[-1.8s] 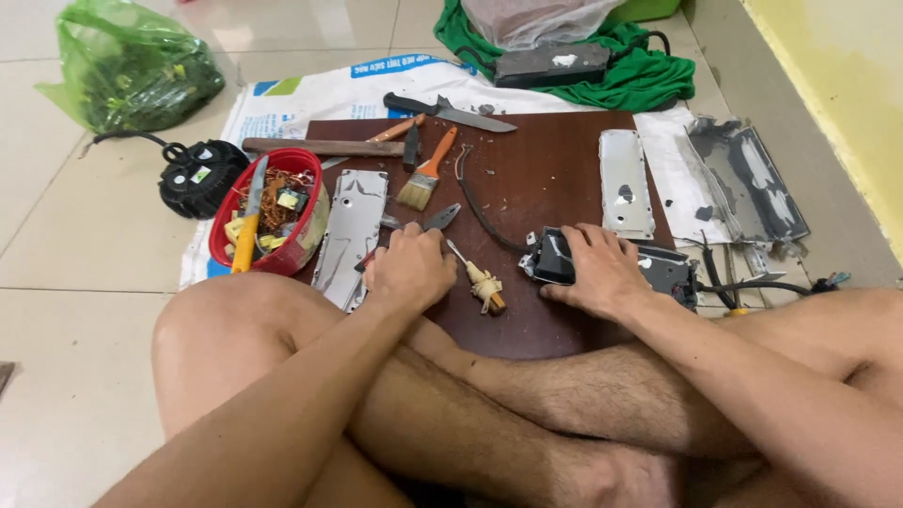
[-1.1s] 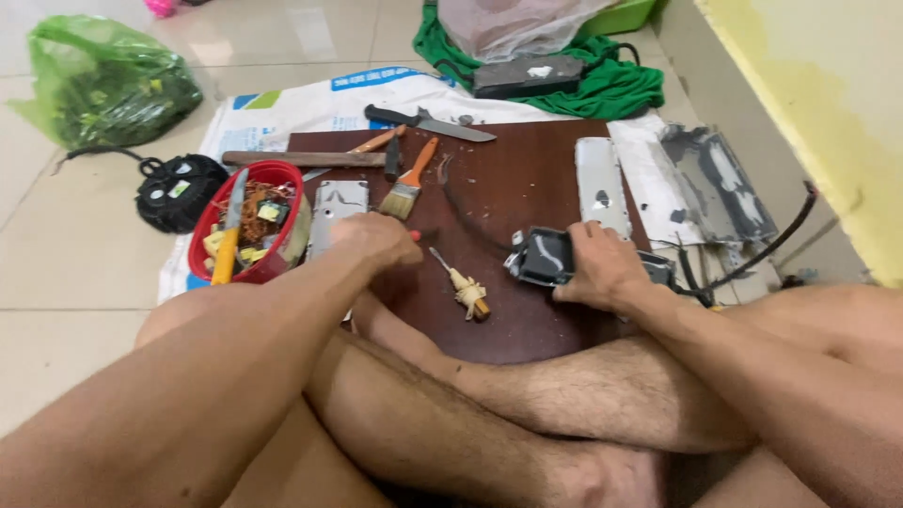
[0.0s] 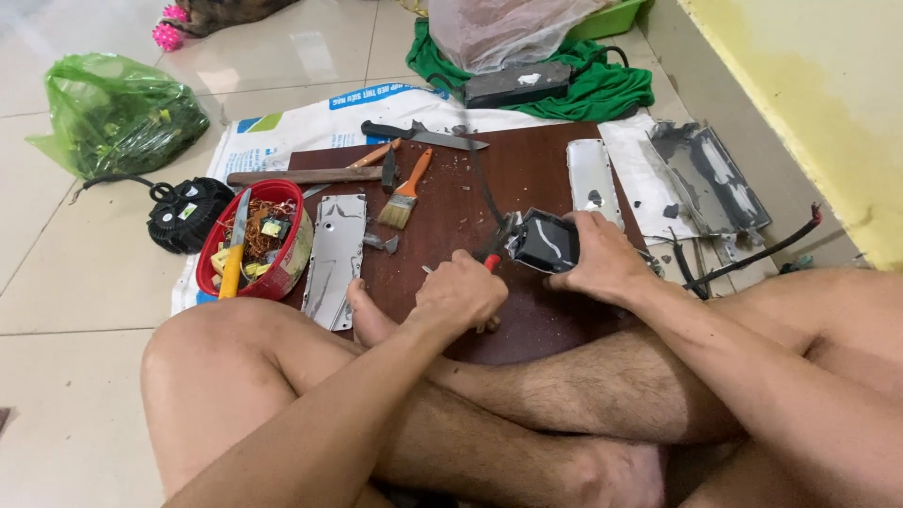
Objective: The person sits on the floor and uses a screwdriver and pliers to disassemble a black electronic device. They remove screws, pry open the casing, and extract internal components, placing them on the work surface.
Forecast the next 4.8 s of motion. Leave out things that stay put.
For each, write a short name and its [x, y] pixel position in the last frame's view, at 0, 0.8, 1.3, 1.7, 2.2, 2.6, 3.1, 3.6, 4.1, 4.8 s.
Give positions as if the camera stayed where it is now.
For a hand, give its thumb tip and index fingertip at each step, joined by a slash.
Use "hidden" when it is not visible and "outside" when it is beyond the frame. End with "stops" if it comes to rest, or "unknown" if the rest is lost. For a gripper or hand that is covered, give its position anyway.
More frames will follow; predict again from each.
red and black pliers: [492, 261] [513, 293] [544, 285] [537, 302] [549, 278] [548, 308] [576, 294] [538, 297] [575, 293] [498, 282]
black electronic device with cables: [581, 253] [595, 275] stops
left hand: [487, 282]/[465, 280] [547, 322]/[497, 287] [518, 260]/[590, 293] [537, 310]/[549, 318] [536, 330]/[511, 329] [546, 297]/[578, 357] [582, 283]/[602, 286] [549, 289]/[568, 297] [594, 310]/[601, 331] [522, 317]/[530, 321]
right hand: [549, 283]/[567, 221] [515, 245]/[498, 282] [538, 214]/[508, 263] [500, 237]/[509, 293] [516, 276]/[507, 274] [534, 279]/[551, 298] [589, 273]/[560, 283] [520, 264]/[564, 295] [584, 247]/[562, 277] [516, 265]/[494, 279]

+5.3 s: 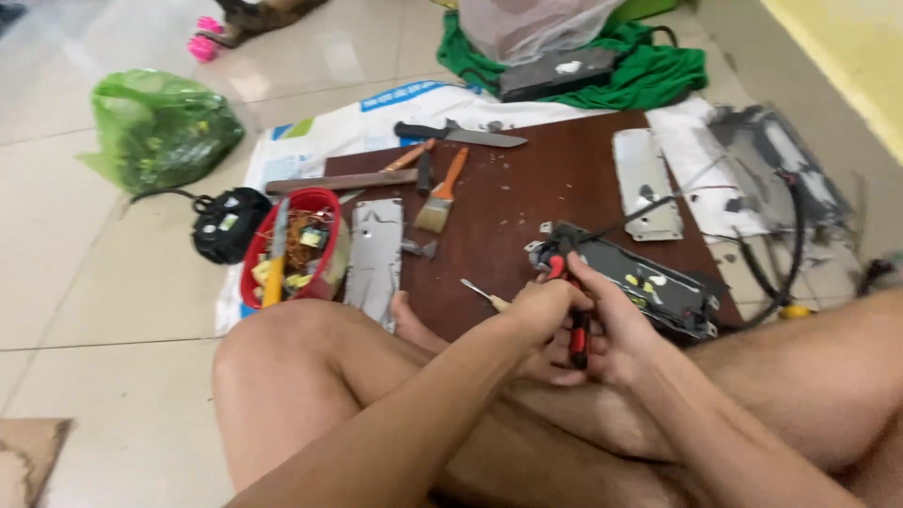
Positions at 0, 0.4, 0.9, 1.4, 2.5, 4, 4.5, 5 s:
red and black pliers: [567, 289] [554, 288] [458, 271] [443, 243] stops
screwdriver with wrapped handle: [492, 299] [492, 299] [492, 299] [502, 320] hidden [517, 283] [524, 276] [516, 295]
black electronic device with cables: [631, 282] [599, 285] [603, 281] [603, 284] [623, 272] [604, 277] [617, 292] [621, 291]
left hand: [584, 306]/[564, 300] [576, 336]/[535, 317] [464, 267]/[472, 285] [505, 279]/[465, 275] [555, 252]/[555, 258] [513, 280]/[507, 286] [518, 280]/[517, 282] [513, 299]/[506, 298]
right hand: [577, 258]/[567, 292] [572, 248]/[578, 242] [560, 316]/[568, 255] [604, 305]/[566, 285] [554, 330]/[566, 254] [561, 303]/[564, 246] [558, 319]/[571, 264] [561, 333]/[556, 271]

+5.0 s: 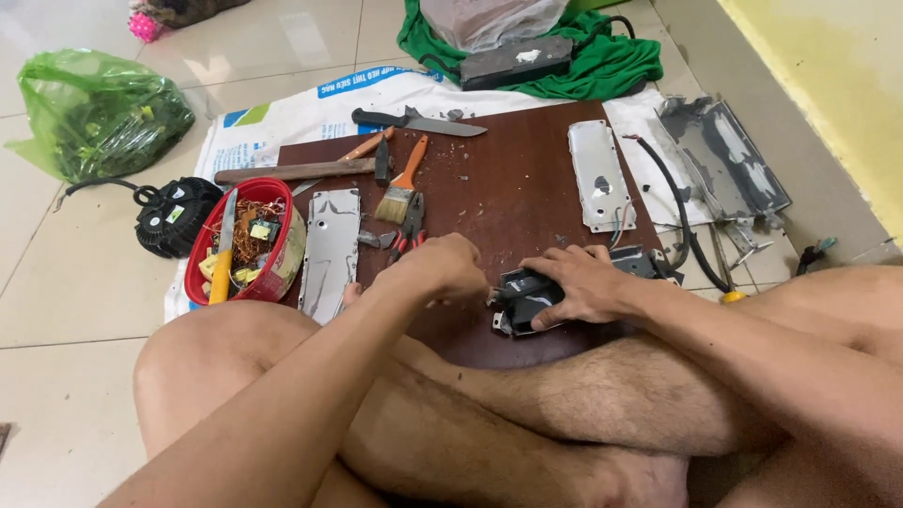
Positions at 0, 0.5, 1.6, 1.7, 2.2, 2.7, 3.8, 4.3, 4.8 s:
screwdriver with wrapped handle: [480, 292] [478, 288] hidden hidden [493, 279] [480, 269] hidden hidden [494, 280]
left hand: [476, 297]/[471, 294] [479, 289]/[479, 271] [554, 310]/[540, 305] [554, 316]/[538, 311] [516, 271]/[501, 282] [495, 263]/[492, 276] [548, 316]/[539, 305] [521, 315]/[519, 318] [505, 268]/[500, 275]
right hand: [528, 329]/[525, 265] [528, 336]/[528, 269] [532, 290]/[529, 268] [538, 289]/[528, 264] [531, 320]/[537, 265] [526, 324]/[532, 266] [527, 289]/[530, 264] [537, 309]/[531, 262] [534, 318]/[542, 265]

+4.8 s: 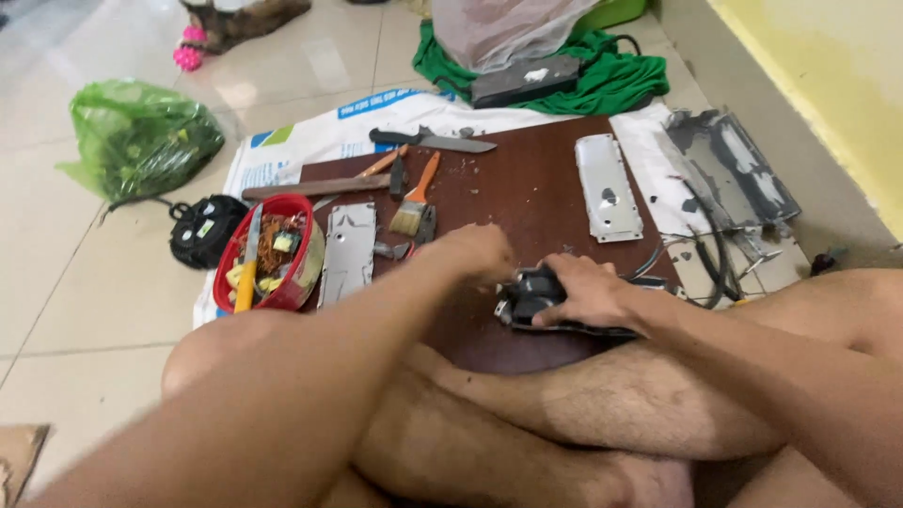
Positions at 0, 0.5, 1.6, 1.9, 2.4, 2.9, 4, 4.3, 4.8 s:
screwdriver with wrapped handle: [494, 285] hidden [469, 290] [469, 290] [467, 292] [466, 293] [455, 298] stops
black electronic device with cables: [587, 302] [583, 300] [571, 298] [575, 302] [570, 296] stops
left hand: [504, 273]/[499, 280] [534, 308]/[534, 302] [464, 282]/[476, 291] [467, 296]/[478, 303] [483, 311]/[486, 314] [456, 299]/[472, 301] [452, 298]/[459, 295] [472, 282]/[467, 281] [461, 316]/[470, 308]
right hand: [534, 323]/[542, 272] [531, 306]/[537, 280] [515, 332]/[519, 270] [522, 332]/[519, 272] [519, 332]/[517, 269] [518, 329]/[518, 267] [516, 335]/[505, 268] [518, 334]/[512, 272] [516, 331]/[506, 267]

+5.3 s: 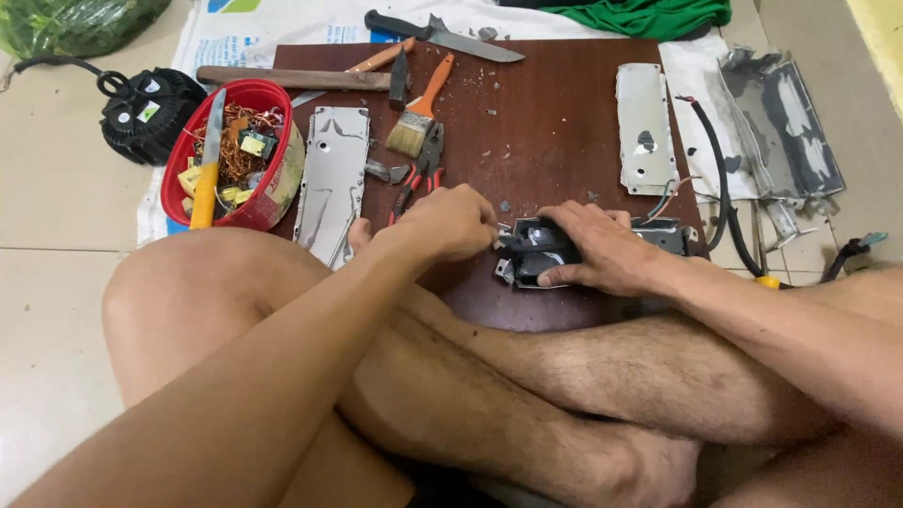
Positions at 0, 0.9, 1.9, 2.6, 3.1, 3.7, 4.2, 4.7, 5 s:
screwdriver with wrapped handle: [494, 240] hidden [471, 256] hidden hidden hidden hidden hidden hidden
black electronic device with cables: [598, 251] [597, 253] [582, 245] [583, 241] [578, 247] [575, 248] [577, 250] [585, 245] [584, 247]
left hand: [483, 231]/[495, 233] [498, 244]/[504, 251] [472, 251]/[480, 256] [504, 265]/[503, 271] [465, 259]/[478, 267] [469, 255]/[483, 260] [475, 253]/[483, 256] [496, 263]/[501, 263] [486, 278]/[483, 279]
right hand: [541, 284]/[540, 214] [543, 287]/[537, 217] [552, 294]/[522, 224] [550, 293]/[515, 230] [545, 294]/[513, 225] [540, 296]/[510, 226] [550, 296]/[516, 228] [546, 297]/[517, 237] [541, 294]/[518, 222]

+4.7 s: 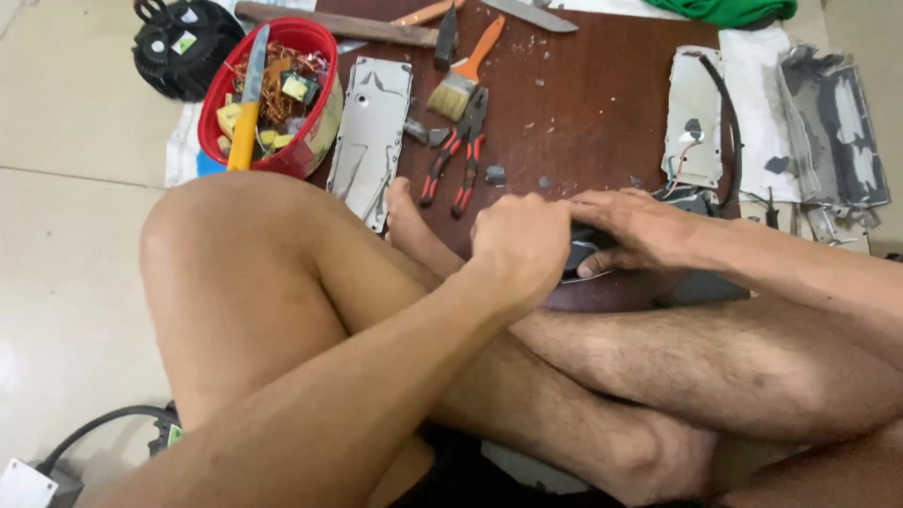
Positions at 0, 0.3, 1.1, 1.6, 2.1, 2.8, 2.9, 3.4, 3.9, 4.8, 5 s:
screwdriver with wrapped handle: hidden hidden hidden hidden hidden hidden hidden [482, 213] [488, 232] [488, 232] [495, 214]
black electronic device with cables: [624, 234] [622, 236] [633, 235] [623, 241] [631, 240] [637, 243] [631, 241] [635, 223] [635, 221] [671, 206] [647, 198]
left hand: [536, 243]/[539, 244] [525, 258]/[519, 258] [568, 234]/[560, 242] [514, 234]/[516, 241] [539, 222]/[538, 228] [529, 224]/[531, 227] [519, 217]/[516, 217] [483, 215]/[479, 202] [436, 180]/[436, 182] [439, 191]/[431, 180] [486, 213]/[478, 202]
right hand: [579, 282]/[553, 221] [574, 279]/[556, 206] [583, 274]/[557, 219] [571, 280]/[560, 209] [571, 279]/[562, 211] [565, 265]/[573, 198] [567, 261]/[576, 198] [586, 221]/[613, 174] [586, 225]/[608, 175] [608, 188]/[624, 156] [656, 169]/[660, 175]

